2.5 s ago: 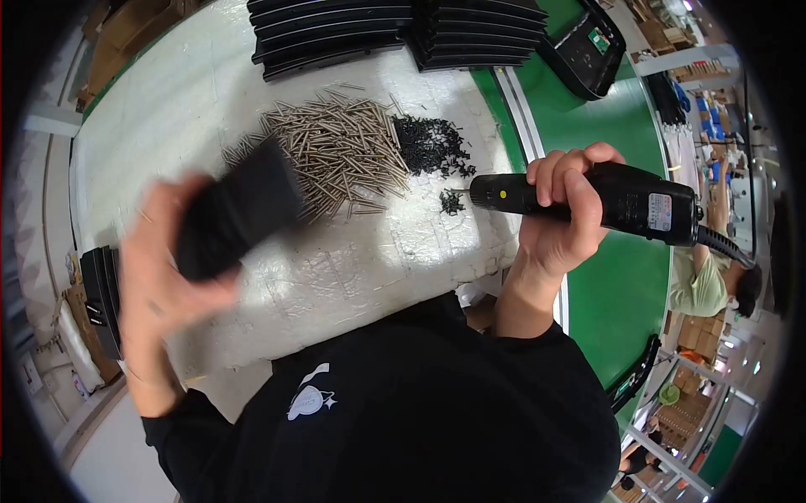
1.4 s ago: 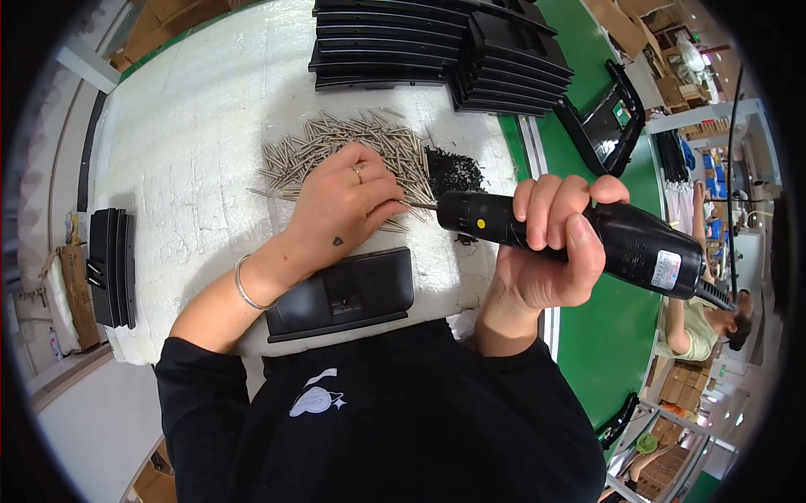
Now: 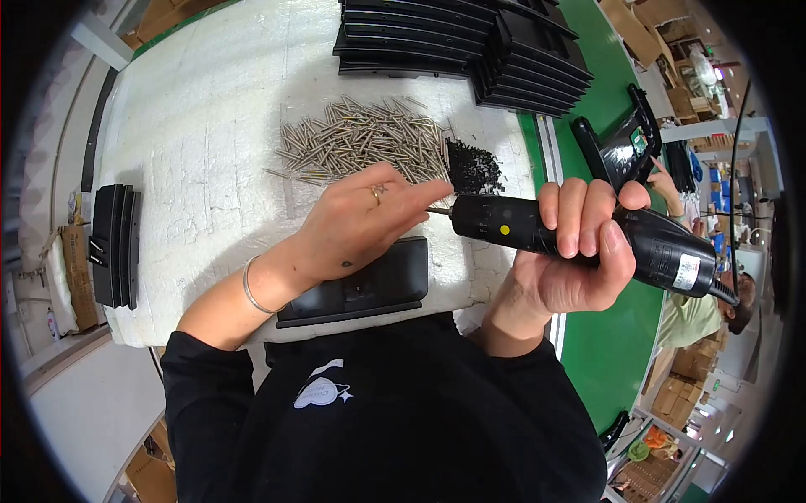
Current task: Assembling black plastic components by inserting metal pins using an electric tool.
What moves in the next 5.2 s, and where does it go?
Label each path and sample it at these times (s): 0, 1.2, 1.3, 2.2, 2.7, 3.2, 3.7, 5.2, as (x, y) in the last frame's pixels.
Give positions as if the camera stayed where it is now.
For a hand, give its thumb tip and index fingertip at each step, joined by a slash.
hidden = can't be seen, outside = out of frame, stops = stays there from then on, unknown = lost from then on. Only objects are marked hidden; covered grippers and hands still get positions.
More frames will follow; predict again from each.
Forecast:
black electric screwdriver: (586, 236) (585, 286) (584, 289) (503, 318) (458, 318) (435, 313) (425, 315) (630, 269)
metal pin: hidden hidden hidden (329, 246) (340, 258) (344, 259) hidden hidden
left hand: (422, 216)/(458, 187) (410, 235)/(415, 221) (408, 235)/(410, 222) (310, 245)/(320, 227) (327, 277)/(330, 261) (336, 278)/(335, 265) (353, 285)/(347, 282) (484, 209)/(481, 197)
right hand: (614, 233)/(638, 183) (626, 312)/(662, 264) (622, 316)/(660, 264) (492, 354)/(555, 307) (424, 348)/(474, 308) (401, 330)/(435, 295) (340, 318)/(352, 277) (641, 266)/(674, 228)

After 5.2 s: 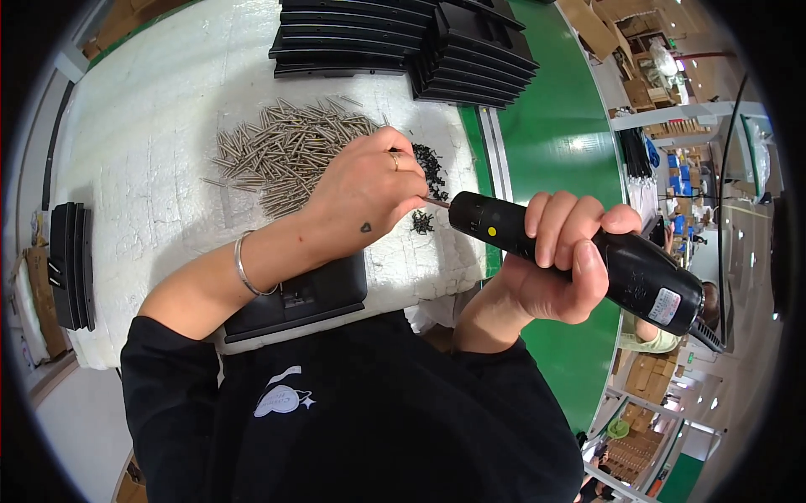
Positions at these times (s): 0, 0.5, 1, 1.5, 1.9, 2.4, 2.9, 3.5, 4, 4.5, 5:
black electric screwdriver: (577, 255) (573, 273) (551, 281) (474, 311) (402, 317) (390, 311) (360, 319) (489, 208) (497, 207) (501, 296) (483, 352)
black plastic panel: (300, 299) (300, 299) (300, 299) (300, 299) (300, 299) (300, 299) (300, 299) (304, 285) (280, 274) (281, 297) (281, 297)
left hand: (421, 203)/(419, 191) (427, 218)/(422, 205) (314, 191)/(322, 165) (217, 218)/(214, 209) (287, 272)/(283, 265) (291, 270)/(286, 264) (296, 276)/(290, 271) (304, 332)/(311, 268) (262, 286)/(268, 230) (332, 265)/(337, 233) (352, 284)/(347, 272)
right hand: (588, 251)/(624, 209) (602, 291)/(634, 257) (572, 286)/(609, 245) (494, 336)/(533, 284) (368, 328)/(415, 284) (356, 318)/(393, 269) (296, 316)/(316, 278) (460, 189)/(481, 150) (473, 182)/(493, 142) (532, 319)/(568, 260) (463, 397)/(522, 365)

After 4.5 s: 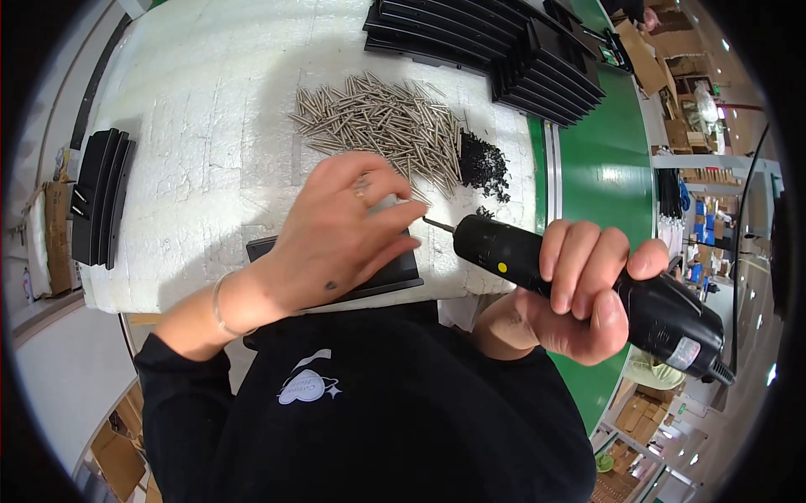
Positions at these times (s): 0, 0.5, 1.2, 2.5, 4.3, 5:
black electric screwdriver: (589, 284) (564, 334) (587, 305) (419, 279) (597, 225) (630, 266)
left hand: (401, 242)/(417, 211) (415, 265)/(415, 251) (411, 182)/(413, 180) (304, 253)/(298, 250) (371, 244)/(370, 234) (492, 195)/(501, 184)
right hand: (608, 308)/(646, 260) (541, 375)/(596, 347) (584, 309)/(624, 277) (369, 298)/(417, 232) (583, 198)/(601, 180) (644, 263)/(668, 243)

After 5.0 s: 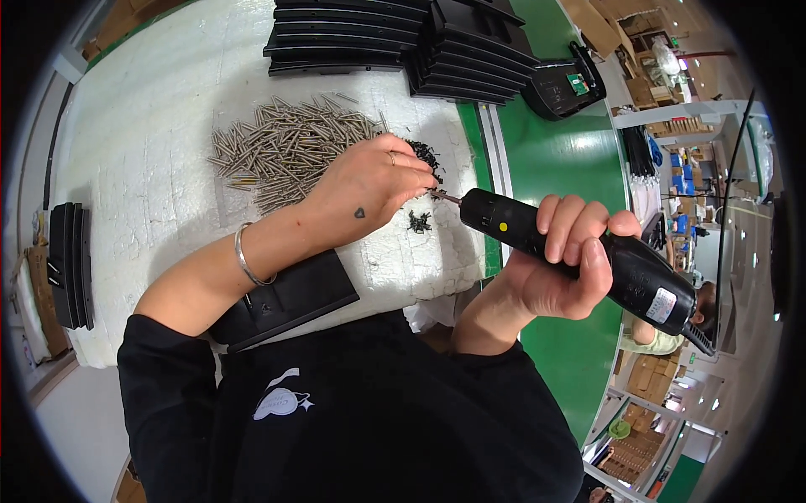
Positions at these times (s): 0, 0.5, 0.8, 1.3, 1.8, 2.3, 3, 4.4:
black electric screwdriver: (579, 251) (562, 272) (548, 270) (540, 274) (427, 343) (313, 342) (254, 350) (493, 200)
black plastic panel: (287, 299) (287, 299) (287, 299) (287, 299) (287, 299) (287, 299) (287, 299) (24, 254)
left hand: (421, 195)/(430, 182) (417, 211)/(411, 200) (396, 224)/(396, 209) (335, 218)/(327, 216) (243, 281)/(243, 269) (253, 280)/(246, 274) (257, 280)/(249, 275) unknown
right hand: (596, 246)/(625, 216) (583, 281)/(614, 242) (571, 284)/(613, 234) (557, 272)/(597, 221) (414, 369)/(481, 312) (300, 351)/(295, 310) (239, 357)/(229, 319) (502, 184)/(510, 138)

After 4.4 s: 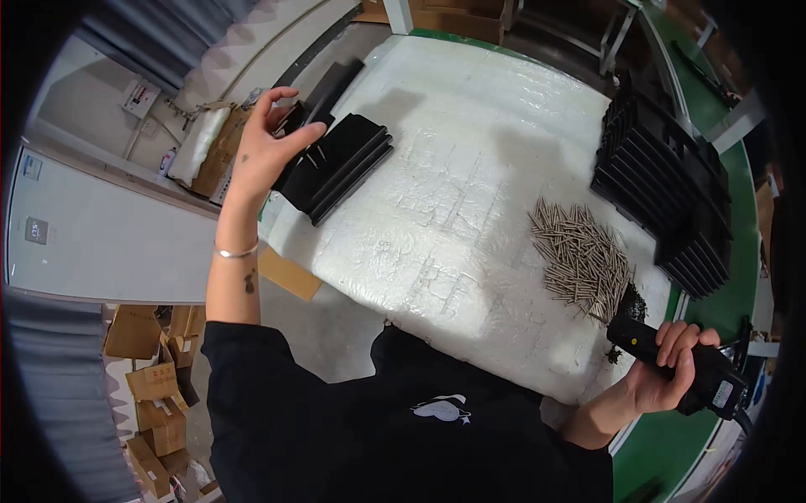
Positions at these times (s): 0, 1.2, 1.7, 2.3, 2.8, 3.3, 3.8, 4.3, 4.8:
black electric screwdriver: (680, 362) (672, 366) (678, 389) outside (642, 493) (668, 463) (685, 438) (688, 407) (688, 390)
black plastic panel: (315, 107) (320, 131) hidden hidden hidden hidden hidden hidden hidden
stack of black plastic panels: (338, 166) (338, 147) (338, 117) (677, 455) (664, 466) stops
black plastic panel: hidden hidden hidden (711, 176) (711, 176) (687, 157) (684, 162) (552, 356) (547, 347)
left hand: (321, 127)/(305, 96) (318, 193)/(307, 139) (327, 158)/(310, 105) (664, 444)/(687, 446) (707, 274)/(708, 251) (648, 158)/(641, 126) (669, 142)/(668, 100) (508, 358)/(545, 328) (571, 342)/(590, 320)
right hand: (690, 356)/(704, 333) (676, 355)/(692, 330) (646, 372)/(672, 345) outside (638, 487)/(655, 478) (659, 453)/(678, 439) (677, 436)/(695, 424) (686, 396)/(704, 378) (694, 387)/(716, 366)

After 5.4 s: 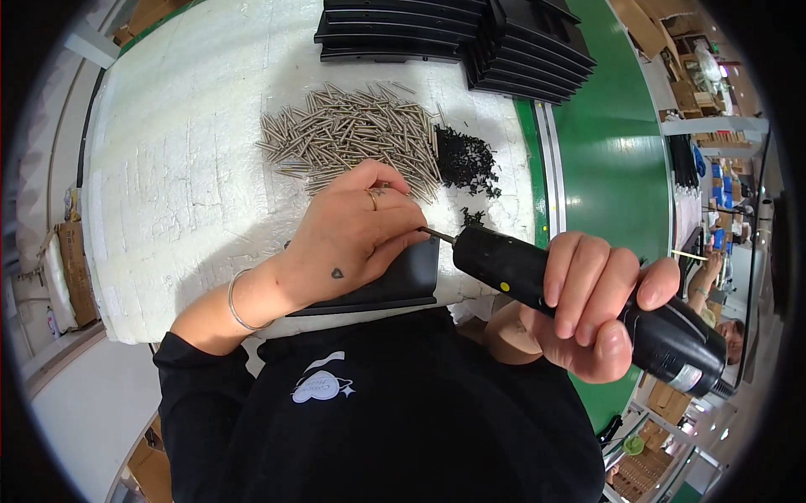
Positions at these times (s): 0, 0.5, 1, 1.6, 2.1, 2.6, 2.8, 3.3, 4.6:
black electric screwdriver: (589, 304) (563, 334) (573, 310) (513, 317) (470, 304) (433, 304) (443, 316) (583, 276) (586, 319)
black plastic panel: (378, 282) (378, 282) (378, 282) (378, 282) (378, 282) (378, 282) (343, 270) (378, 271) (371, 288)
left hand: (408, 239)/(422, 227) (398, 251)/(415, 238) (380, 196)/(388, 192) (327, 257)/(332, 243) (335, 263)/(340, 252) (342, 269)/(341, 263) (352, 268)/(348, 266) (344, 274)/(343, 266) (430, 240)/(443, 222)
right hand: (607, 336)/(654, 289) (531, 381)/(582, 356) (572, 337)/(633, 290) (492, 359)/(562, 317) (434, 327)/(485, 285) (390, 333)/(423, 306) (360, 327)/(392, 301) (528, 265)/(564, 207) (583, 355)/(641, 316)

